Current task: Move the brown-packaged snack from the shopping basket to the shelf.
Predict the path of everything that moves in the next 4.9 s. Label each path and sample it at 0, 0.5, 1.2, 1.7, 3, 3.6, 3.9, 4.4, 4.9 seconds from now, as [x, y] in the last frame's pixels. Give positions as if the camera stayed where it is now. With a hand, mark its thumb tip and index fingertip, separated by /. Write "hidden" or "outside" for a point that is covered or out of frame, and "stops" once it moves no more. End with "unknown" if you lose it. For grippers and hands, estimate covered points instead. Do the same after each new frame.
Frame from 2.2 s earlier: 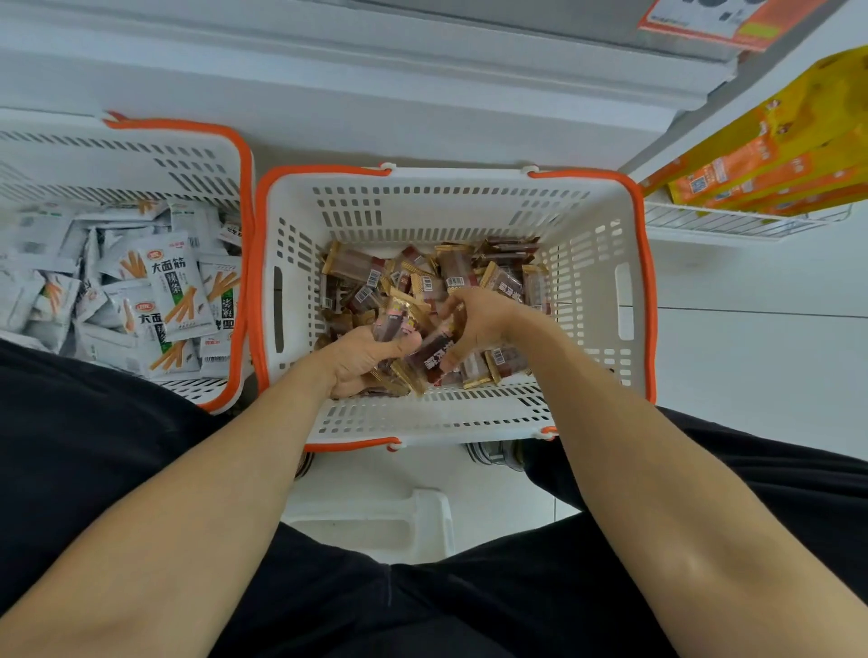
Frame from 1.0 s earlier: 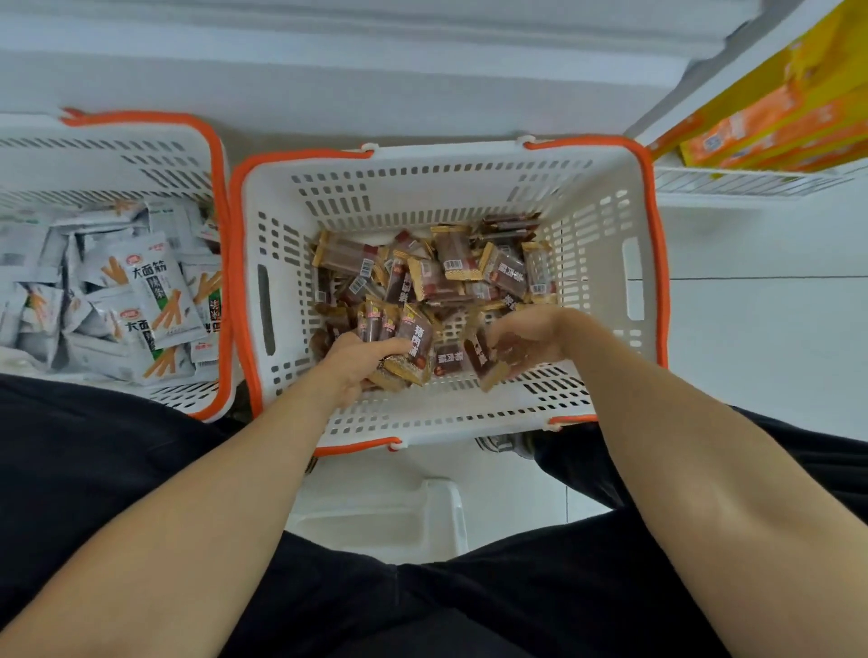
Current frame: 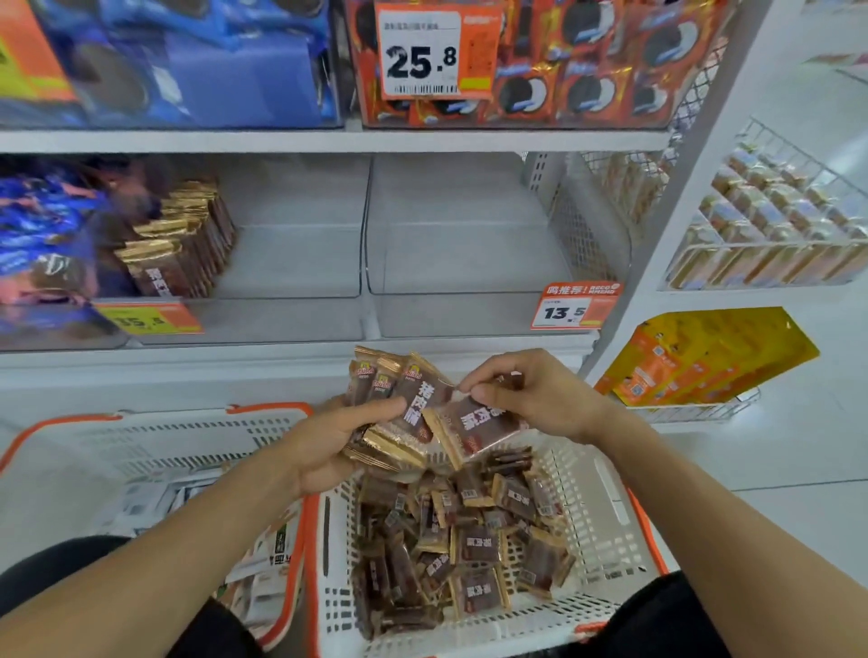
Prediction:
bunch of brown snack packets: [404, 407] [416, 425] [421, 449] [411, 424] [242, 213] [242, 213] [239, 211] [241, 215] [241, 221]
left hand: [414, 410]/[419, 404] [420, 415]/[429, 414] [402, 400]/[415, 414] [413, 395]/[405, 396] [177, 311]/[152, 296] [173, 317]/[157, 299] stops
right hand: [472, 389]/[464, 389] [432, 388]/[418, 419] [411, 419]/[446, 433] [413, 444]/[414, 420] [228, 242]/[260, 218] [234, 243]/[255, 214] [235, 230]/[255, 209] [240, 237]/[258, 212] [234, 224]/[241, 207]

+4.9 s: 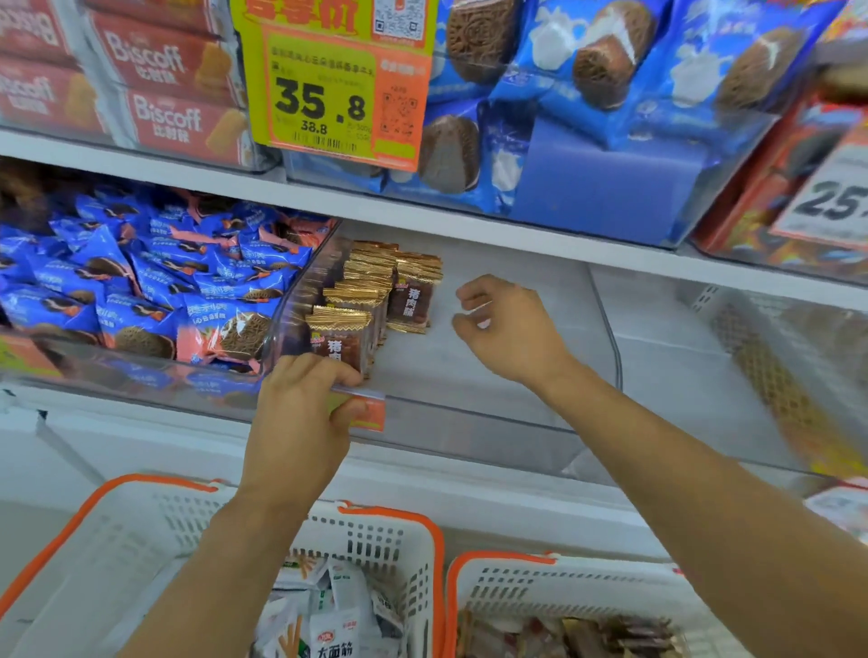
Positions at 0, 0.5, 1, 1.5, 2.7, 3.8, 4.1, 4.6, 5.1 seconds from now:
left hand: [355, 409]/[353, 385] outside outside outside outside outside outside outside outside
right hand: [455, 315]/[459, 295] outside outside outside outside outside/[560, 647] [570, 653]/[560, 619] outside outside

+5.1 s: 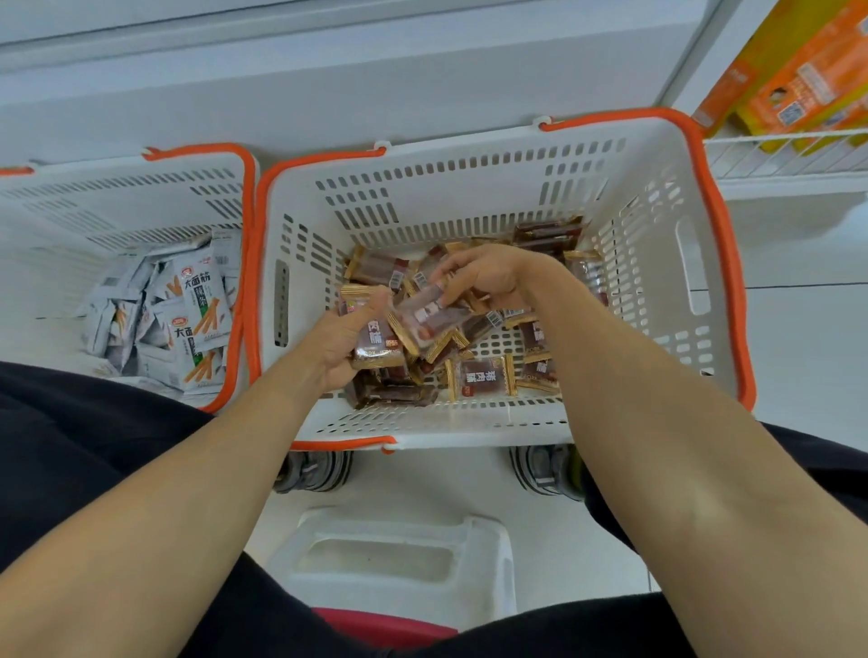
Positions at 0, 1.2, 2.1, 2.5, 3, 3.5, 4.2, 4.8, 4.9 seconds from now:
bunch of brown snack packets: [373, 328] [405, 361] [405, 292] [266, 119] outside outside outside outside outside
left hand: [391, 299]/[396, 303] [428, 350]/[424, 333] [400, 289]/[388, 290] [275, 103]/[284, 119] outside outside outside outside outside
right hand: [446, 304]/[431, 291] [458, 353]/[447, 341] [461, 203]/[463, 221] [393, 140]/[332, 102] outside outside outside outside outside

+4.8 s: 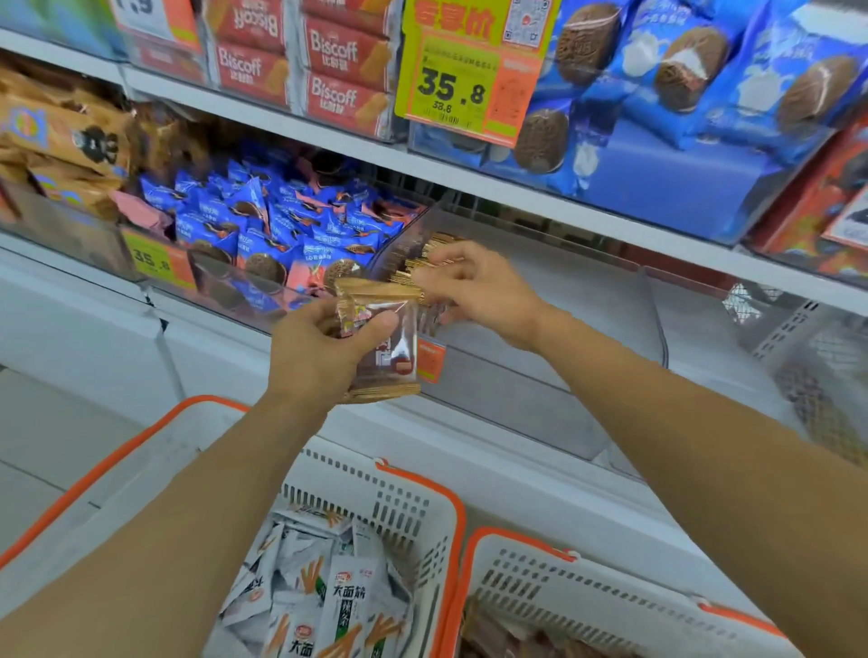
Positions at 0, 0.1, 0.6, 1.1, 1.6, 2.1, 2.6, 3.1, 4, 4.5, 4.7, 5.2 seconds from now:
bunch of brown snack packets: [380, 339] [397, 326] [439, 271] [437, 285] [494, 285] [477, 288] [480, 280] [480, 280] [480, 280] hidden hidden hidden
left hand: [388, 316]/[373, 307] [401, 307]/[385, 291] [382, 341]/[367, 279] [388, 339]/[382, 282] [447, 350]/[429, 291] [422, 321]/[423, 308] [406, 323]/[417, 313] [404, 312]/[417, 308] outside outside outside outside
right hand: [411, 283]/[426, 268] [416, 326]/[407, 274] [444, 282]/[454, 239] [448, 289]/[451, 277] [500, 287]/[503, 269] [483, 294]/[518, 277] [408, 328]/[424, 331] [432, 312]/[436, 303] outside outside outside outside

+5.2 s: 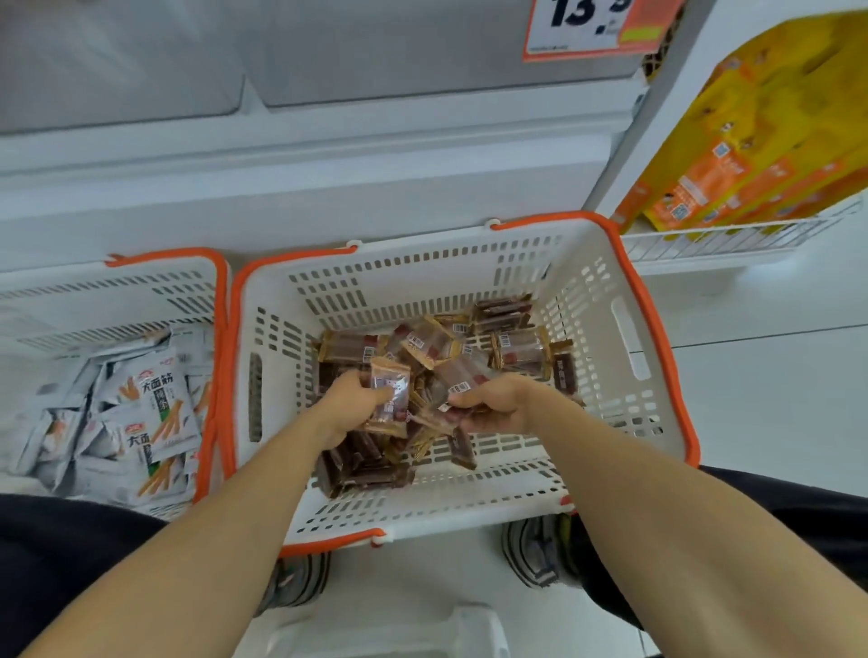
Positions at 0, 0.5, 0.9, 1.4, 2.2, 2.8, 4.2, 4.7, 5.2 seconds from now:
bunch of brown snack packets: [389, 396] [413, 414] [390, 391] [386, 369] [394, 423] [382, 393] [256, 230] [113, 56] outside
left hand: [398, 385]/[391, 385] [417, 430]/[416, 413] [398, 390]/[405, 379] [390, 363]/[394, 356] [410, 420]/[399, 412] [389, 391]/[383, 382] [263, 217]/[288, 205] [47, 5]/[125, 18] outside
right hand: [449, 406]/[450, 410] [461, 394]/[460, 385] [442, 391]/[435, 367] [420, 381]/[434, 353] [464, 415]/[472, 410] [408, 370]/[416, 370] [372, 260]/[322, 193] [170, 60]/outside outside

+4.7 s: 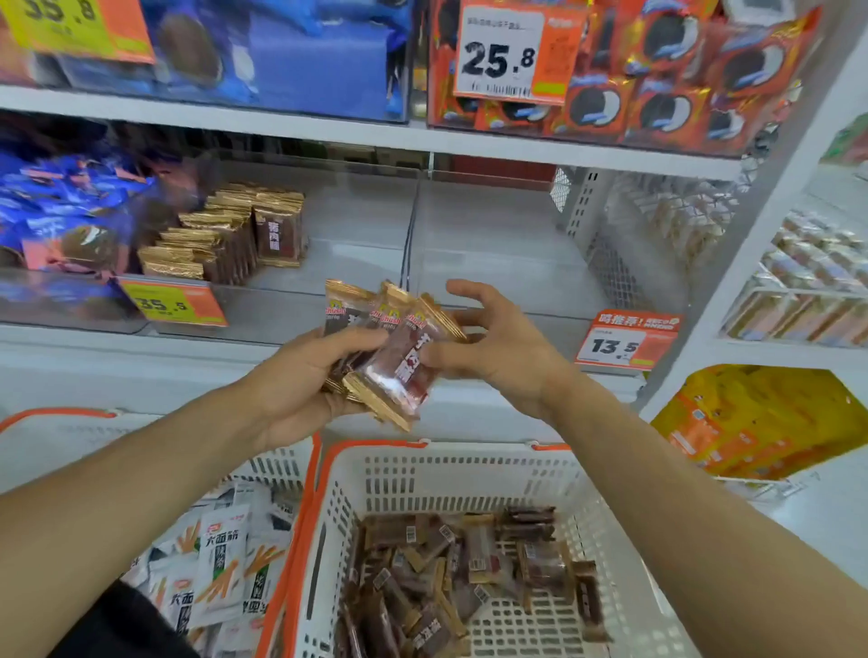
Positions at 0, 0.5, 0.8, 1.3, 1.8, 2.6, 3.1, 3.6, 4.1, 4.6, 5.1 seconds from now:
bunch of brown snack packets: [391, 353] [251, 286] [221, 266] [261, 227] [269, 252] [260, 254] [261, 255] [256, 253] [214, 222] [206, 228] [196, 236]
left hand: [390, 343]/[405, 341] [210, 247]/[234, 266] [162, 231]/[186, 245] [191, 273]/[184, 241] [191, 279]/[194, 261] [189, 277]/[195, 259] [188, 278]/[195, 260] [178, 274]/[192, 254] [160, 283]/[159, 263] [183, 311]/[173, 267] [290, 347]/[299, 322]
right hand: [419, 360]/[438, 298] [246, 286]/[246, 287] [201, 264]/[199, 257] [245, 237]/[269, 203] [255, 262]/[274, 253] [258, 243]/[273, 200] [262, 253]/[282, 212] [256, 255]/[276, 217] [155, 287]/[186, 269] [192, 282]/[183, 260] [337, 394]/[338, 393]

